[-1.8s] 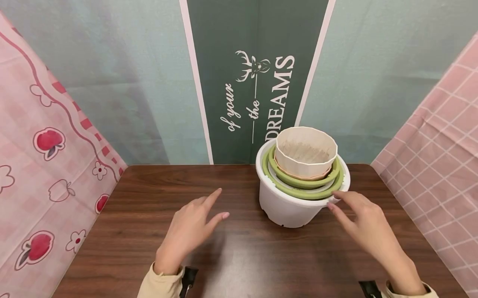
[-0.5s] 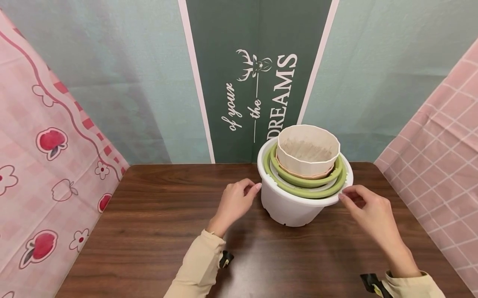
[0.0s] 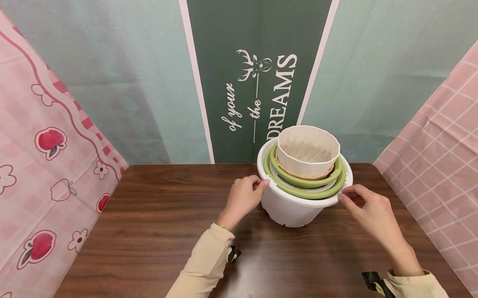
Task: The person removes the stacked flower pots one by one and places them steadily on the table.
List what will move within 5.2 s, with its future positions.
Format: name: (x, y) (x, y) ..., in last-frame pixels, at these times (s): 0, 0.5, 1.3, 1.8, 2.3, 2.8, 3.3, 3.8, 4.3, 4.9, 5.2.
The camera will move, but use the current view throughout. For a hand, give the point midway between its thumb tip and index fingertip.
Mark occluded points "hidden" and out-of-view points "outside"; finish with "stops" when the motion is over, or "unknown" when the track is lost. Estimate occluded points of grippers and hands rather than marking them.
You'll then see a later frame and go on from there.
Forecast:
right hand: (349, 197) (350, 194) (351, 175) (356, 164) (353, 156) (348, 149) (345, 151) stops

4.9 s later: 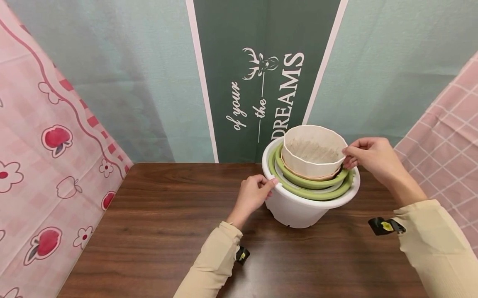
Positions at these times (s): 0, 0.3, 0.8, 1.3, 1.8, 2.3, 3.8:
cream faceted flower pot: (314, 151) (315, 152) (314, 152) (314, 152) (317, 148) (321, 142) (351, 126)
right hand: (351, 153) (352, 152) (350, 153) (349, 154) (354, 146) (360, 138) (402, 121)

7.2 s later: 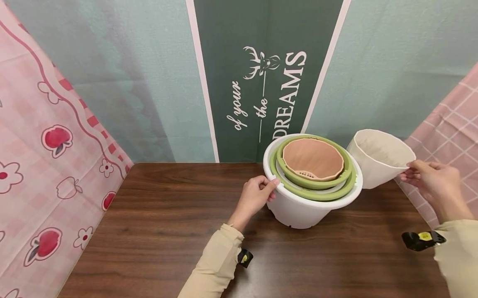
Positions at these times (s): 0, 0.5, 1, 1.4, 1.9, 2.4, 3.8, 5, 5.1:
cream faceted flower pot: (379, 158) (373, 172) (370, 178) (370, 178) (367, 176) (364, 168) (361, 166) stops
right hand: (418, 164) (402, 180) (393, 187) (389, 187) (384, 186) (378, 181) (376, 178) (380, 154) (381, 150)

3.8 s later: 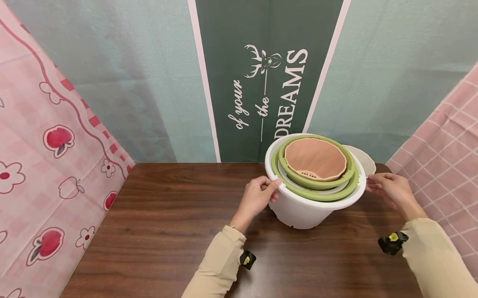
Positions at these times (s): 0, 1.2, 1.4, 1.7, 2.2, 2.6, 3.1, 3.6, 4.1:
right hand: (379, 176) (383, 152) (385, 149) (385, 144) (377, 143) (363, 149) (356, 153) stops

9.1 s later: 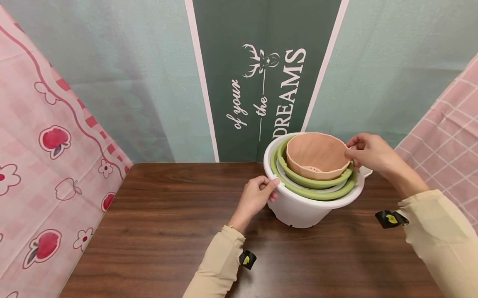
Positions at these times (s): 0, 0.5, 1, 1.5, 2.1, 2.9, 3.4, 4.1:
peach faceted flower pot: (319, 156) (319, 155) (320, 155) (321, 153) (325, 149) (333, 141) (341, 135) (355, 129)
right hand: (354, 150) (354, 149) (356, 148) (359, 144) (365, 137) (378, 127) (389, 120) (409, 114)

